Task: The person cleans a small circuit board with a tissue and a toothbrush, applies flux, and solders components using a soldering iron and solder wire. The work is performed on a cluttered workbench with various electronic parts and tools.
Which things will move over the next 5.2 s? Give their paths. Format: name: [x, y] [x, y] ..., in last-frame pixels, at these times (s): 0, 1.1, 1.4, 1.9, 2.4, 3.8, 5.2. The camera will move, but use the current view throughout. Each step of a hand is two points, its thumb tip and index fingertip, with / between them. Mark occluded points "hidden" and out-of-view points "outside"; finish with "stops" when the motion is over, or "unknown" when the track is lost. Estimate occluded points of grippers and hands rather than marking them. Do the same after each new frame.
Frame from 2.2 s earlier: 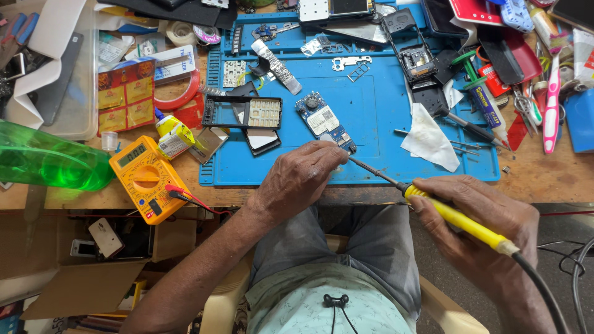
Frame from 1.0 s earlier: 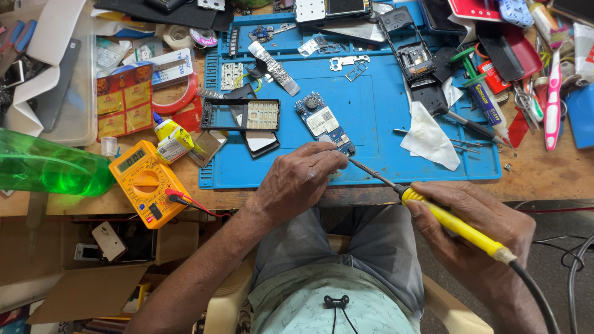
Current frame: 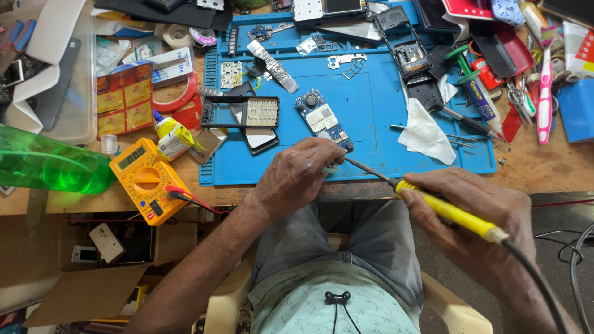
yellow soldering iron: [428, 199] [421, 202] [439, 200] [467, 204] [481, 204] [443, 195] [512, 99]
small blue phone circuit board: [322, 120] [322, 120] [322, 120] [322, 127] [334, 134] [334, 135] [327, 118]
small blue solder wick spool: [329, 171] [300, 163] [288, 162] [267, 147] [246, 132] stops
left hand: [324, 167]/[338, 157] [316, 173]/[320, 154] [312, 170]/[315, 149] [313, 142]/[343, 125] [340, 147]/[349, 120] [341, 149]/[347, 122] [334, 135]/[337, 104]
right hand: [410, 195]/[413, 178] [401, 196]/[404, 182] [420, 192]/[423, 177] [462, 194]/[463, 184] [471, 195]/[479, 184] [428, 189]/[438, 173] [499, 103]/[502, 88]

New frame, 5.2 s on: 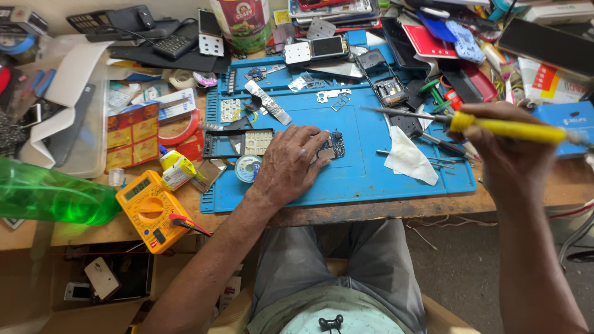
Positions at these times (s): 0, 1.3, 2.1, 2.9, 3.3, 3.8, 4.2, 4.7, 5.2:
yellow soldering iron: [478, 125] [438, 144] [444, 146] [437, 150] stops
right hand: [468, 129]/[468, 116] [436, 134]/[430, 136] [442, 136]/[435, 139] [437, 139]/[432, 141] [439, 142]/[432, 143] [435, 144]/[430, 143] [434, 144]/[429, 143] [437, 142]/[433, 141] [439, 143]/[433, 142]

